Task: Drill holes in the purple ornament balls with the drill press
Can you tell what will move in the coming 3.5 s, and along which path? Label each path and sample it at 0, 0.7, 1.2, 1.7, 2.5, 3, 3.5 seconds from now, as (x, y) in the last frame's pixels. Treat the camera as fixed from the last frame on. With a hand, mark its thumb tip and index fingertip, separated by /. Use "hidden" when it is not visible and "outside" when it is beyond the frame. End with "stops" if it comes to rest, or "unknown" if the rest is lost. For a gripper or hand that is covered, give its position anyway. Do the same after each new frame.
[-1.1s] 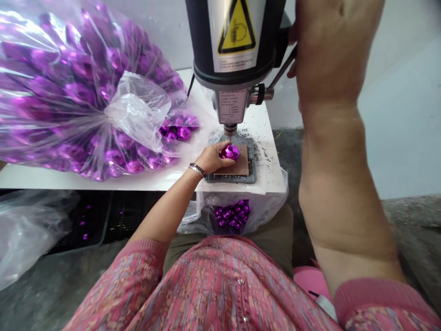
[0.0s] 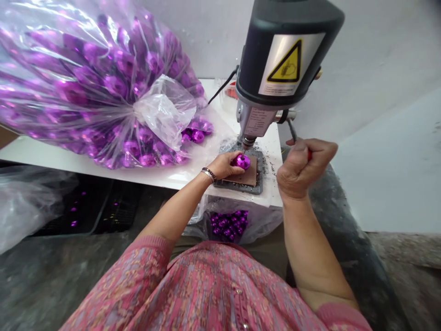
drill press feed lever with red knob: (294, 135) (304, 115) (307, 115) (305, 113) (308, 108) (308, 109) (305, 130)
shiny purple ornament ball: (243, 163) (237, 179) hidden hidden hidden hidden hidden
shiny purple ornament ball: hidden (197, 137) (207, 137) (225, 156) (235, 160) (241, 162) (241, 163)
left hand: (242, 172)/(244, 158) (209, 157)/(219, 152) (207, 143)/(206, 135) (220, 150)/(228, 155) unknown
right hand: (296, 149)/(291, 149) (342, 89)/(327, 112) (338, 87)/(329, 110) (337, 82)/(333, 102) (345, 62)/(346, 84) (344, 67)/(345, 87) (311, 128)/(309, 135)

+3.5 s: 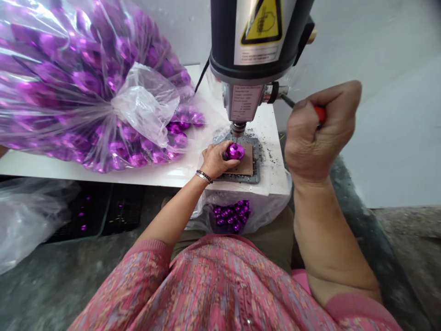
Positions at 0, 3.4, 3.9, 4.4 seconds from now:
drill press feed lever with red knob: (298, 107) hidden hidden (305, 71)
shiny purple ornament ball: hidden (228, 149) (232, 151) (236, 153)
left hand: (236, 162)/(233, 144) (231, 154)/(227, 146) (234, 160)/(231, 145) (237, 161)/(238, 147)

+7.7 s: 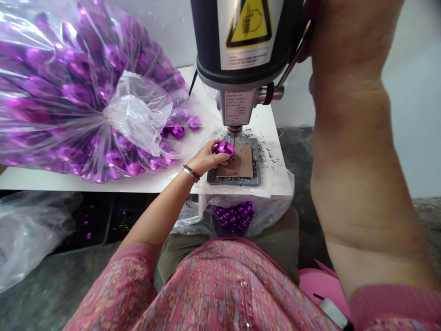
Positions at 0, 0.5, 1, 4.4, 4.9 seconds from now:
shiny purple ornament ball: (225, 150) (232, 153) (235, 155) hidden hidden
shiny purple ornament ball: (178, 132) (178, 132) (178, 132) (225, 151) (232, 152)
left hand: (232, 156)/(227, 145) (234, 162)/(231, 146) (237, 165)/(236, 145) (231, 154)/(216, 145) (236, 160)/(230, 143)

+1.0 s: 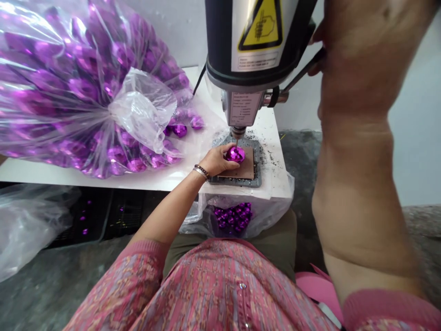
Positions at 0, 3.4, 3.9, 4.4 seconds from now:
shiny purple ornament ball: (181, 131) (227, 151) (234, 153) (236, 155)
left hand: (238, 166)/(237, 146) (233, 154)/(218, 145) (238, 161)/(232, 144) (238, 165)/(237, 148)

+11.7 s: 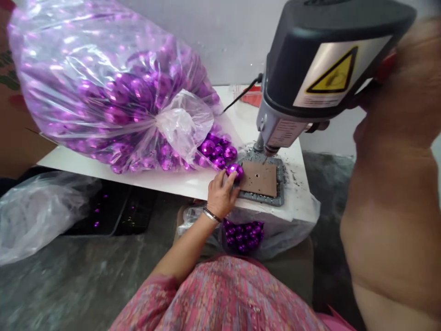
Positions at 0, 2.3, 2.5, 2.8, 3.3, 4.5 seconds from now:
drill press feed lever with red knob: (358, 94) hidden (349, 96) (352, 129) (335, 142) (346, 120)
shiny purple ornament ball: (235, 172) (268, 170) (265, 171) (265, 171) (263, 171) (256, 221)
left hand: (238, 187)/(236, 172) (261, 180)/(262, 161) (261, 180)/(260, 160) (262, 180)/(261, 162) (262, 180)/(262, 162) (218, 150)/(215, 138)

